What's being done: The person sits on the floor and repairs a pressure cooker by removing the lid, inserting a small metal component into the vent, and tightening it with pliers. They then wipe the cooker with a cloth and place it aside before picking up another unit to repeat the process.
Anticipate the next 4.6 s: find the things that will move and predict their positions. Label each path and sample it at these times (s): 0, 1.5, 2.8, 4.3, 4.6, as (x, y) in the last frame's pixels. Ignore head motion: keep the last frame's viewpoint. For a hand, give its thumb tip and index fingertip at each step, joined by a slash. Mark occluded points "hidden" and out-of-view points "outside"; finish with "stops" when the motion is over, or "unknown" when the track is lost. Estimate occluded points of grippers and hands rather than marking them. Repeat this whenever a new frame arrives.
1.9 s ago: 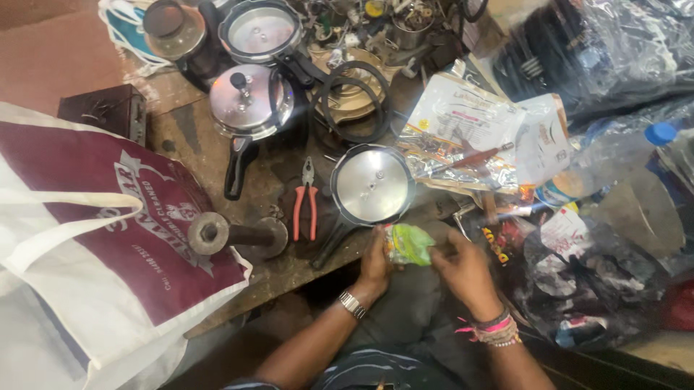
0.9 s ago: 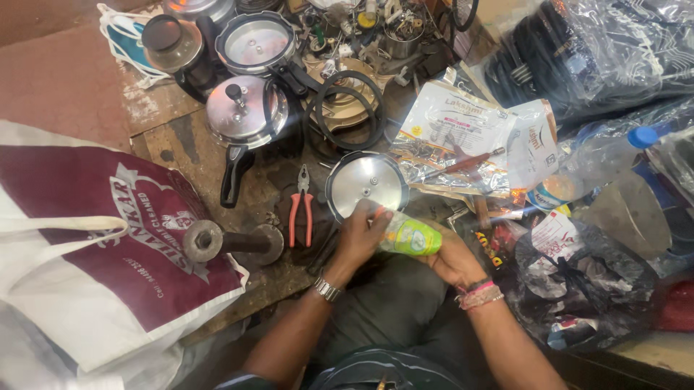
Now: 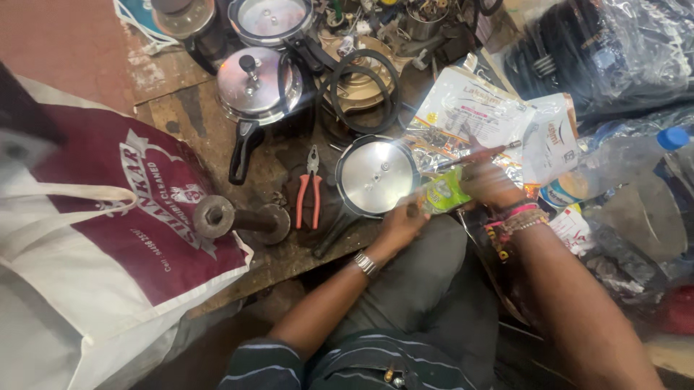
small metal vent tube: hidden (422, 202) (421, 207) (408, 243) (414, 238)
left hand: (428, 216)/(418, 200) (417, 212)/(410, 184) (419, 215)/(424, 200) (35, 264)/(42, 255) (375, 311)/(403, 302)
right hand: (468, 202)/(466, 189) (461, 180)/(419, 181) (439, 192)/(416, 198) (406, 224)/(394, 222) (465, 188)/(459, 175)

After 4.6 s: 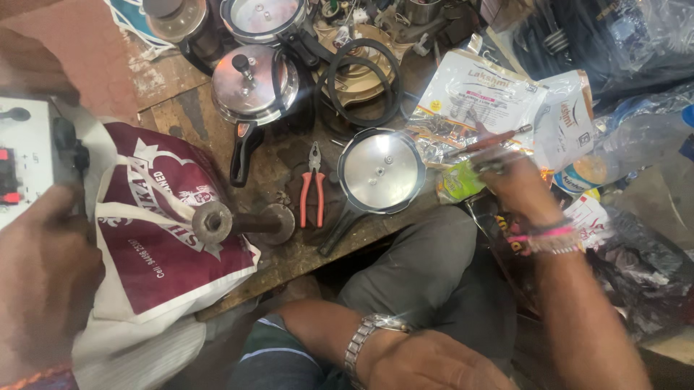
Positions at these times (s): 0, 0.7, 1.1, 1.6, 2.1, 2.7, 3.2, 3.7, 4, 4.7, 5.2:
small metal vent tube: (431, 232) (446, 218) (429, 221) (412, 215) (409, 193) (411, 190) (409, 192) (410, 193) (409, 197) stops
left hand: (383, 315)/(412, 305) (442, 228)/(436, 204) (362, 195)/(361, 184) (331, 166)/(324, 157) (396, 170)/(405, 181) (405, 175)/(410, 184) (408, 173)/(411, 173) (407, 176)/(409, 178) (411, 180)/(405, 187) (399, 164)/(397, 163) (332, 152)/(337, 145)
right hand: (484, 178)/(478, 165) (453, 215)/(438, 210) (428, 223)/(421, 215) (421, 219)/(415, 210) (418, 195)/(414, 189) (415, 194)/(413, 190) (409, 197)/(413, 189) (408, 195)/(413, 188) (406, 201)/(411, 205) (410, 190)/(410, 205) (403, 203)/(403, 192)

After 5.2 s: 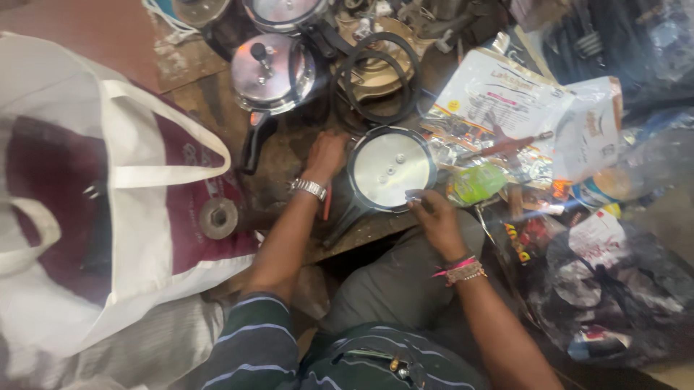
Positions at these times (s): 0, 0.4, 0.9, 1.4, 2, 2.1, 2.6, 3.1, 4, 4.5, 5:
pressure cooker lid with black handle: (391, 168) (391, 168) (391, 168) (391, 168) (391, 168) (391, 168) (391, 168) (391, 168) (396, 170) (435, 169) (452, 183)
small metal vent tube: (413, 199) (412, 186) (407, 182) (406, 184) (410, 183) (408, 184) (409, 186) (408, 184) (359, 169) (390, 189) (420, 177)
left hand: (343, 149)/(348, 142) (398, 184)/(399, 164) (403, 188)/(405, 181) (405, 188)/(406, 180) (404, 182)/(404, 184) (403, 174)/(398, 182) (400, 175)/(401, 194) (401, 177)/(399, 189) (356, 169)/(356, 177) (380, 185)/(389, 192) (415, 178)/(412, 177)
right hand: (411, 204)/(412, 193) (418, 188)/(414, 184) (420, 187)/(421, 178) (414, 184)/(410, 181) (414, 191)/(413, 180) (412, 193)/(412, 182) (414, 191)/(413, 183) (413, 190)/(413, 182) (395, 208)/(402, 197) (396, 212)/(431, 181) (443, 217)/(444, 209)

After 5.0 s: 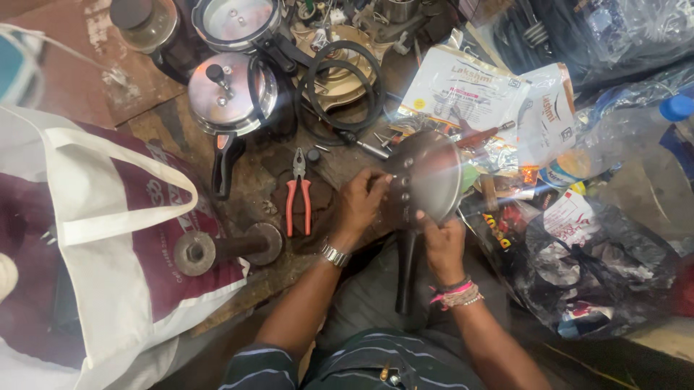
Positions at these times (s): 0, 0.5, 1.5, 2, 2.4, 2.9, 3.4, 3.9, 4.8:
pressure cooker lid with black handle: (424, 179) (412, 176) (387, 185) (386, 186) (390, 188) (383, 185) (384, 193) stops
small metal vent tube: (393, 177) (391, 180) (380, 189) (381, 190) (389, 191) (386, 194) (383, 196) (384, 194) hidden
left hand: (388, 178)/(385, 178) (387, 179)/(384, 175) (365, 192)/(373, 189) (361, 200)/(373, 197) (385, 200)/(387, 185) (388, 206)/(384, 189) (385, 206)/(380, 187) (377, 204)/(379, 186) (392, 205)/(393, 187)
right hand: (421, 213)/(421, 205) (405, 221)/(405, 210) (367, 225)/(370, 194) (358, 237)/(360, 198) (393, 197)/(394, 184) (384, 195)/(380, 188) (440, 118)/(439, 112) (430, 111)/(431, 108) (387, 195)/(386, 190)

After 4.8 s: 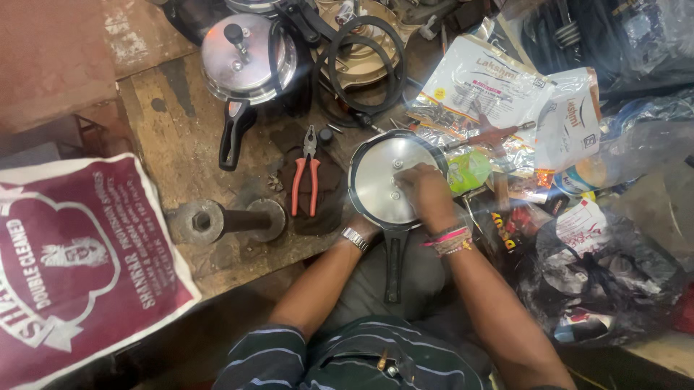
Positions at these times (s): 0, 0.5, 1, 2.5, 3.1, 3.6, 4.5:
left hand: (401, 195)/(403, 177) (405, 200)/(406, 180) (397, 193)/(404, 179) (405, 203)/(409, 191) (403, 200)/(407, 189) stops
right hand: (399, 185)/(399, 179) (412, 185)/(406, 174) (401, 188)/(399, 179) (391, 185)/(400, 172) (388, 183)/(398, 168) (393, 187)/(384, 180) (383, 182)/(392, 183)

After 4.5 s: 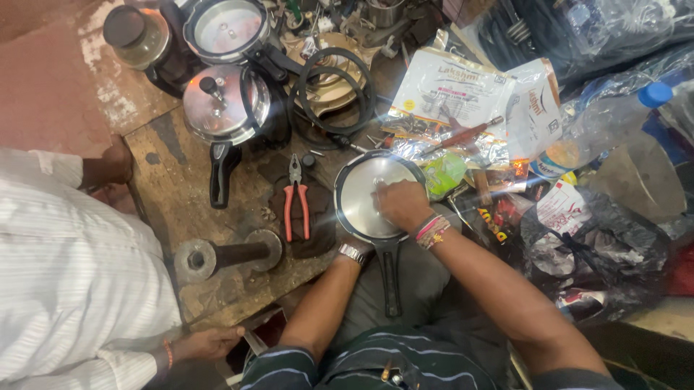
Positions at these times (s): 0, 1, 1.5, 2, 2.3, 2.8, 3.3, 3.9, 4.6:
pressure cooker lid with black handle: (381, 196) (380, 194) (379, 196) (380, 197) (380, 197) (379, 171) (412, 161) stops
left hand: (391, 210)/(395, 199) (387, 209)/(392, 200) (385, 208)/(390, 199) (384, 205)/(389, 196) (381, 205)/(386, 196) (367, 174)/(366, 163) (392, 170)/(388, 160) (372, 186)/(359, 165) (307, 224)/(296, 207)
right hand: (372, 196)/(382, 196) (373, 198)/(381, 191) (376, 202)/(379, 196) (374, 201)/(382, 197) (374, 196)/(384, 191) (379, 230)/(388, 193) (402, 215)/(406, 197) (404, 213)/(406, 196) (410, 209)/(412, 188)

